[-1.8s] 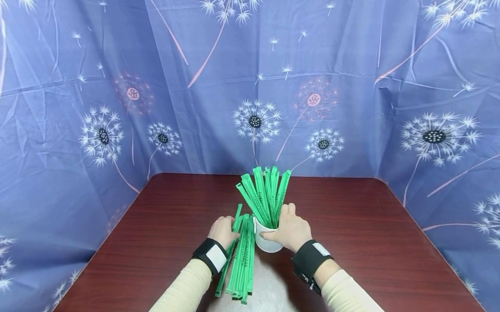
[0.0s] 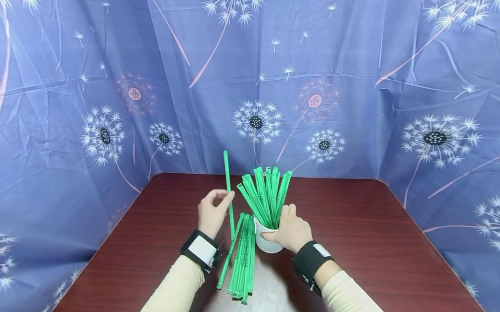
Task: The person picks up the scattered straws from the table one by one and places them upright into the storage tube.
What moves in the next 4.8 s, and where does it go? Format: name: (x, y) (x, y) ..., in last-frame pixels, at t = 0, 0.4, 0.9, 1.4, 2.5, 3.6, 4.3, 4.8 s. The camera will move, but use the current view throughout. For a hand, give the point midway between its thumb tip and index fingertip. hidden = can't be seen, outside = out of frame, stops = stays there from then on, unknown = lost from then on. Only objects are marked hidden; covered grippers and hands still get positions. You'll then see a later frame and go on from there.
green wrapped straw: (230, 196) (226, 184) (243, 196) (250, 206) (253, 208) (253, 208) hidden hidden
green wrapped straw: (230, 250) (230, 250) (230, 250) hidden (230, 251) (230, 211) (231, 186) (242, 193)
left hand: (234, 193) (234, 186) (247, 198) (256, 209) (239, 234) (235, 201) (231, 181) (241, 187)

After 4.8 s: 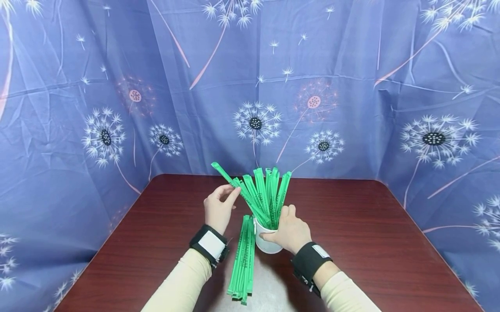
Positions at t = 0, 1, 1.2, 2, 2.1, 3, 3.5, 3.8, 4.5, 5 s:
green wrapped straw: (241, 192) (256, 209) (256, 209) hidden hidden hidden hidden hidden hidden hidden
green wrapped straw: hidden hidden hidden (238, 254) (238, 254) (232, 234) (238, 193) (242, 186) (252, 203) (255, 209)
left hand: (241, 187) (261, 212) (262, 214) (248, 228) (246, 232) (240, 219) (238, 183) (241, 179) (252, 202) (258, 215)

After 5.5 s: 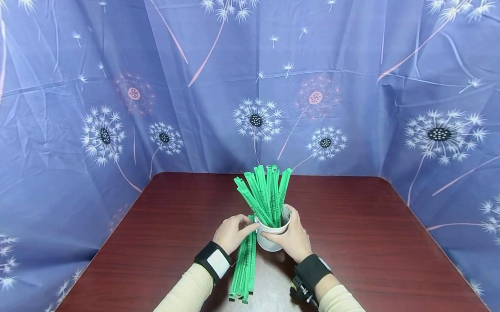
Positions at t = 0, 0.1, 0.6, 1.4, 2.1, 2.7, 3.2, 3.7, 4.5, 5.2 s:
green wrapped straw: hidden hidden (242, 253) (242, 245) (236, 195) (249, 196) (261, 208) (261, 208) hidden hidden
left hand: (257, 225) (255, 230) (248, 243) (248, 234) (241, 193) (252, 194) (263, 209) (258, 213) (245, 236) (239, 245)

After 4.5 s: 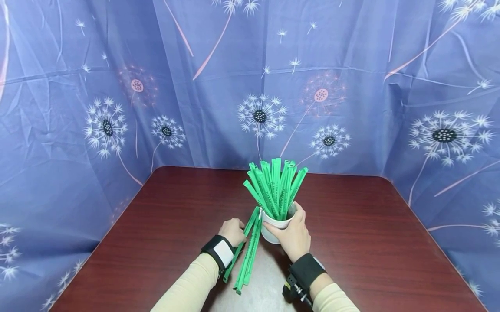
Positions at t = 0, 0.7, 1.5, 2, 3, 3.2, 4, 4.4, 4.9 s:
green wrapped straw: (241, 244) (235, 248) (230, 198) (236, 179) (253, 190) (255, 195) (260, 204) stops
left hand: (247, 233) (241, 241) (233, 192) (241, 179) (260, 196) (263, 201) (264, 214) (256, 233) (251, 236)

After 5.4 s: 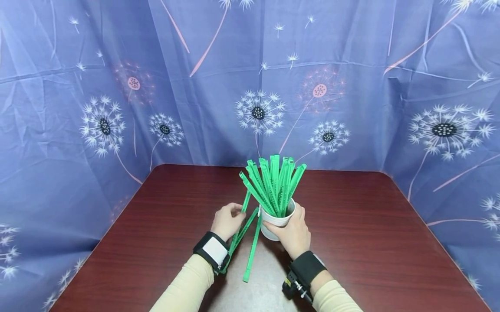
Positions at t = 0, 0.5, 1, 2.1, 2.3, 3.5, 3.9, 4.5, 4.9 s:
green wrapped straw: (237, 227) (241, 191) (244, 185) (260, 205) (261, 204) hidden hidden hidden hidden
green wrapped straw: (239, 240) (239, 240) (239, 240) (239, 240) (238, 237) (232, 220) (242, 195) (252, 191) (262, 198)
left hand: (246, 210) (234, 178) (239, 176) (262, 203) (259, 212) (238, 210) (244, 190) (255, 189) (266, 199)

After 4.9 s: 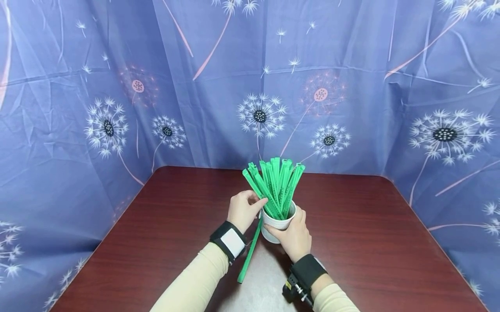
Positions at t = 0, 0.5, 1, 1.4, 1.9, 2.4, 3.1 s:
green wrapped straw: (252, 249) (252, 249) (252, 249) (251, 249) (244, 248) (239, 219) hidden
left hand: (267, 201) (269, 211) (265, 218) (260, 236) (248, 237) (245, 208) unknown

